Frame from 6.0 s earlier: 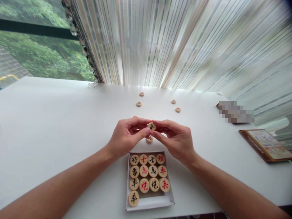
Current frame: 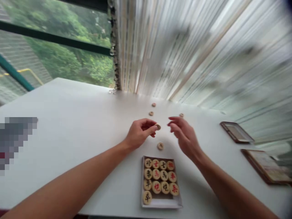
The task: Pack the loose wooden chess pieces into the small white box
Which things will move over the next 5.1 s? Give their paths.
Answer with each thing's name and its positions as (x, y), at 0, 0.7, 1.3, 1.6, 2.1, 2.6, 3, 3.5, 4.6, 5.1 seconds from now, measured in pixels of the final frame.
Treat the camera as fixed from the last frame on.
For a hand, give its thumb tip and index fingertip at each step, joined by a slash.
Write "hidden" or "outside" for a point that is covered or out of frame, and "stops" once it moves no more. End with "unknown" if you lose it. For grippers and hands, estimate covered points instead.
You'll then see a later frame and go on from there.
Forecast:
round wooden chess piece with black character: (158, 127) (161, 128) (161, 128) (161, 129) (161, 128) (161, 128) (161, 129) (163, 129) (163, 133) (163, 133)
left hand: (162, 127)/(158, 126) (162, 129)/(161, 126) (163, 131)/(161, 127) (163, 133)/(162, 127) (162, 130)/(161, 127) (162, 131)/(161, 126) (163, 133)/(162, 128) (163, 135)/(163, 128) (165, 137)/(165, 131) (164, 138)/(166, 134)

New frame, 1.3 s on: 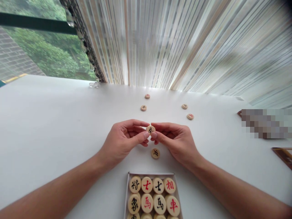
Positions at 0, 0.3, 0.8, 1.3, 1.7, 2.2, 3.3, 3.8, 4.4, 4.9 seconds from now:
round wooden chess piece with black character: (151, 130) (151, 131) (151, 130) (151, 130) (151, 132) (154, 131) (153, 138) (154, 138) (149, 131) (154, 133)
left hand: (153, 135)/(152, 127) (154, 138)/(153, 129) (152, 133)/(152, 127) (153, 135)/(152, 127) (154, 138)/(153, 131) (154, 140)/(154, 129) (157, 143)/(158, 133) (156, 145)/(159, 138) (150, 135)/(154, 139) (149, 140)/(151, 143)
right hand: (149, 139)/(151, 126) (150, 141)/(151, 129) (151, 137)/(151, 126) (151, 137)/(152, 124) (150, 139)/(148, 129) (151, 136)/(146, 129) (151, 145)/(145, 130) (150, 142)/(144, 131) (152, 137)/(148, 127) (153, 138)/(150, 127)

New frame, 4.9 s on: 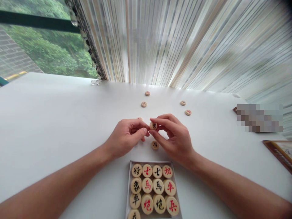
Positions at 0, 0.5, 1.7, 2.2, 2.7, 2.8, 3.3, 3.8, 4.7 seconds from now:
round wooden chess piece with black character: (153, 126) (157, 123) (139, 218) outside outside outside (135, 218) stops
left hand: (149, 132)/(151, 135) (141, 162)/(143, 163) (138, 161)/(140, 167) (138, 161)/(141, 167) (138, 161)/(141, 167) (139, 162)/(140, 167) (136, 116)/(133, 127) (119, 90)/(120, 97) (143, 128)/(142, 122)
right hand: (152, 131)/(150, 120) (154, 131)/(155, 121) outside outside outside outside (158, 155)/(159, 156) (164, 114)/(163, 117) (160, 123)/(158, 124)

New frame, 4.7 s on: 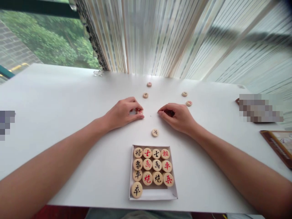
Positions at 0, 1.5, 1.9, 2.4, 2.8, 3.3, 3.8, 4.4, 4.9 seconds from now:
round wooden chess piece with red character: (140, 113) (154, 112) (155, 112) (156, 114) (156, 113) (155, 115) (154, 112) (155, 112) (155, 117)
left hand: (144, 117)/(143, 112) (155, 115)/(157, 112) (154, 117)/(157, 109) (156, 120)/(159, 113) (155, 118)/(159, 111) (155, 120)/(158, 113) (154, 117)/(155, 111) (155, 118)/(157, 112) (156, 123)/(159, 116)
right hand: (160, 113)/(159, 114) (153, 114)/(152, 116) (153, 119)/(151, 113) (153, 116)/(153, 120) (153, 122)/(152, 117) (153, 119)/(151, 119) (153, 121)/(153, 112) (154, 115)/(151, 117) (149, 124)/(153, 123)

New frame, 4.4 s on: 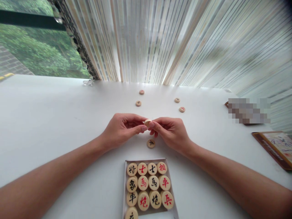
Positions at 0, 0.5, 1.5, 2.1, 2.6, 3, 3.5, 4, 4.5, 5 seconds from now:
round wooden chess piece with red character: (148, 123) (149, 128) (149, 130) (149, 130) (150, 132) (147, 125) (147, 131) (160, 159) outside outside
left hand: (149, 129)/(150, 122) (150, 135)/(153, 127) (151, 135)/(152, 128) (150, 136)/(152, 127) (150, 137)/(153, 129) (148, 131)/(150, 125) (144, 130)/(148, 131) (134, 123)/(143, 119) stops
right hand: (148, 125)/(145, 127) (143, 135)/(148, 134) (145, 133)/(153, 138) (148, 132)/(153, 138) (146, 135)/(154, 139) (146, 136)/(148, 130) (145, 139)/(145, 129) (156, 162)/(157, 148) outside outside

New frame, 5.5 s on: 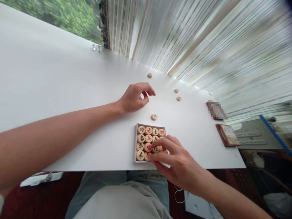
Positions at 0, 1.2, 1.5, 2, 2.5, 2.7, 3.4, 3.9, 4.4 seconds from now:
round wooden chess piece with red character: (178, 99) (178, 99) (179, 97) (160, 95) (154, 93) (156, 91) (157, 91) (158, 89) (157, 89)
left hand: (145, 97)/(154, 97) (138, 74)/(138, 75) (141, 76)/(139, 78) (159, 95)/(154, 93) (159, 93)/(154, 95) (158, 93)/(155, 93) (158, 93)/(157, 92) (157, 92)/(157, 90) (157, 92)/(157, 89)
right hand: (155, 159)/(148, 161) (192, 83)/(189, 82) (176, 98)/(175, 95) (160, 94)/(158, 95) (154, 94)/(152, 93) (155, 93)/(153, 92) (156, 94)/(155, 94) (159, 89)/(156, 91) (155, 93)/(152, 89)

